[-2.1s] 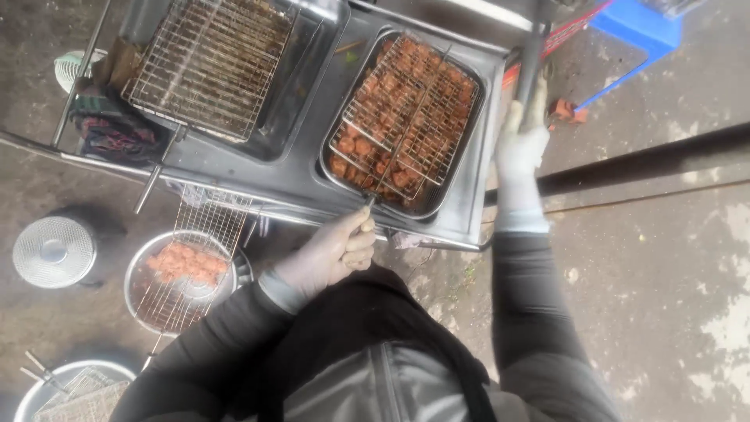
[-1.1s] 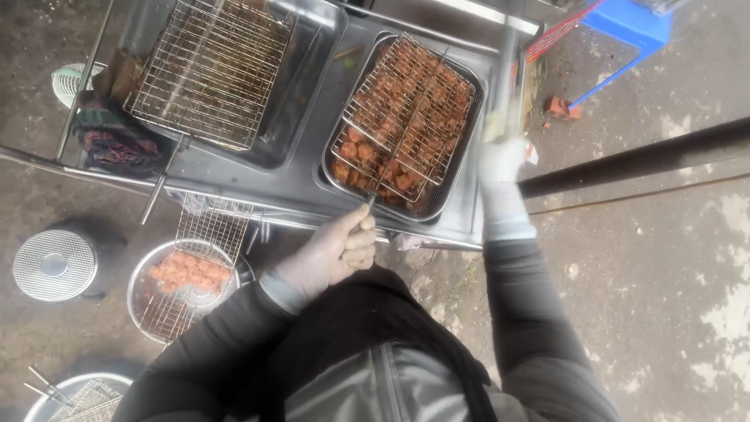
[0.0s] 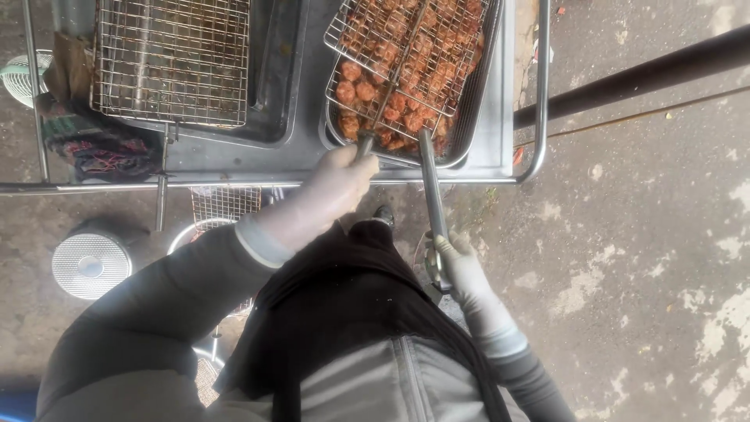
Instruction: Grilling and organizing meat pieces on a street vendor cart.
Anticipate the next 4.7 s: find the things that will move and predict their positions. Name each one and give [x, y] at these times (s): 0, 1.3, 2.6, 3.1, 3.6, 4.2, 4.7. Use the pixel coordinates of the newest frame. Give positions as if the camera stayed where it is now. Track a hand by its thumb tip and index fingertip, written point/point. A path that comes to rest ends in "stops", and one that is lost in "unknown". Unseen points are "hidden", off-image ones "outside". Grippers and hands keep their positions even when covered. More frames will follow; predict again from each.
hinged wire grill basket: [404, 56] [417, 23] [409, 29] [411, 27] outside outside outside
long metal tongs: [434, 205] [522, 166] [484, 151] [481, 141] [479, 100] [494, 56] outside
left hand: [376, 161]/[373, 171] [332, 167]/[330, 182] [336, 165]/[338, 184] [337, 166]/[338, 184] [329, 168]/[325, 189] [312, 162]/[318, 181] [334, 175]/[328, 198]
right hand: [437, 237]/[426, 238] [520, 226]/[557, 201] [482, 201]/[499, 173] [478, 189]/[494, 159] [469, 152]/[489, 122] [489, 120]/[516, 85] outside

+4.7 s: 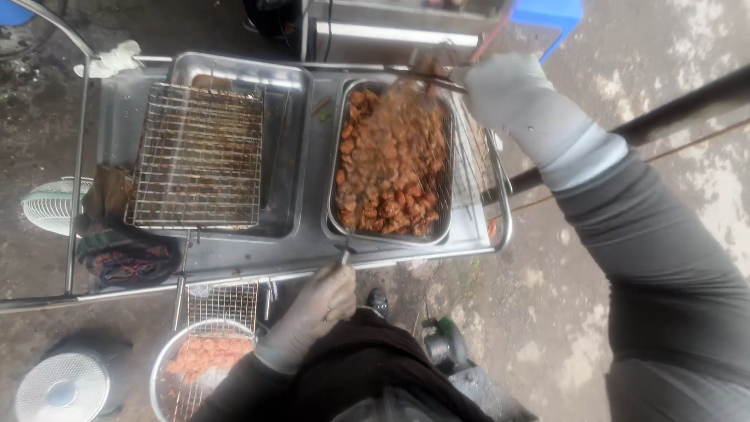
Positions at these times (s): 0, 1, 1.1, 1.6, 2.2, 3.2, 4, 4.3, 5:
hinged wire grill basket: [410, 129] [406, 134] [405, 134] [405, 132] [409, 139] [414, 125] [427, 123] [435, 141] [458, 105]
long metal tongs: [431, 79] [461, 67] [460, 44] [512, 43] [428, 16] [436, 156] [469, 204] [471, 216] [470, 222]
left hand: [346, 266]/[343, 287] [339, 260]/[332, 286] [332, 259]/[328, 282] [323, 260]/[323, 280] [344, 274]/[346, 296] [313, 260]/[315, 281] [308, 268]/[306, 294] [316, 308]/[332, 298] [299, 321]/[320, 334]
right hand: [479, 69]/[465, 51] [473, 101]/[474, 87] [481, 92]/[476, 61] [514, 78]/[524, 33] [472, 94]/[480, 66] [446, 192]/[454, 169] [468, 242]/[471, 219] [471, 261]/[479, 244] [469, 241]/[469, 237]

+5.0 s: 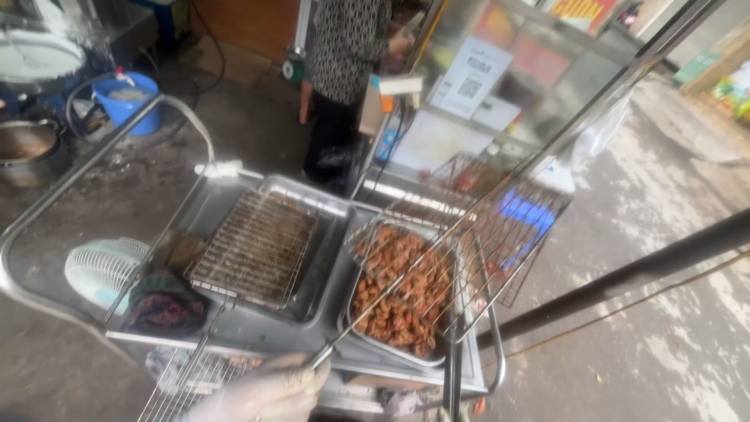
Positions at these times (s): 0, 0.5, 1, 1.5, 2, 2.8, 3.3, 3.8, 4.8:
hinged wire grill basket: [463, 240] [494, 202] [456, 192] [388, 180] [58, 250] outside outside outside outside
long metal tongs: [452, 375] [487, 303] [445, 300] [390, 346] outside outside outside outside outside
left hand: [314, 366]/[326, 385] [299, 353]/[328, 361] [350, 365]/[342, 383] [247, 366]/[236, 359] outside outside outside outside outside
right hand: [449, 396]/[450, 391] [469, 347]/[465, 349] [441, 350]/[431, 333] [383, 358]/[377, 342] outside outside outside outside outside

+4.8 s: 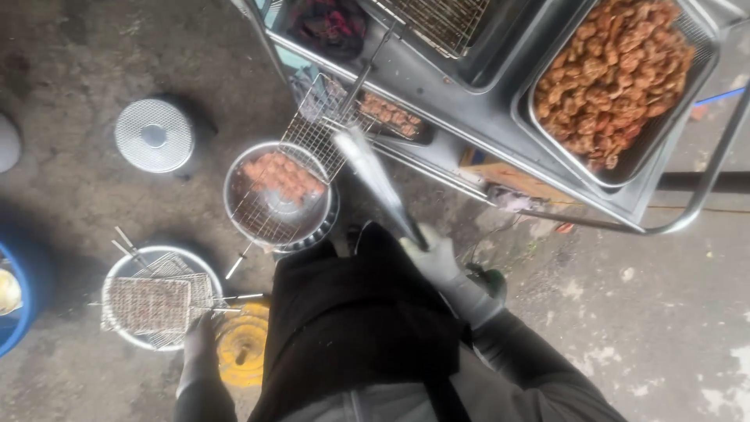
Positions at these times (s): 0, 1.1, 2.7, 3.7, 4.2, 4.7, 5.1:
long metal tongs: [379, 188] hidden [598, 74] stops
left hand: [213, 322]/[214, 307] [144, 303]/[148, 296] [81, 247]/[75, 255] unknown
right hand: [402, 242]/[406, 229] [510, 96]/[524, 86] [449, 143]/[458, 131] [362, 14]/outside [306, 195]/[314, 194] [306, 205]/[311, 194] [281, 218]/[277, 214]

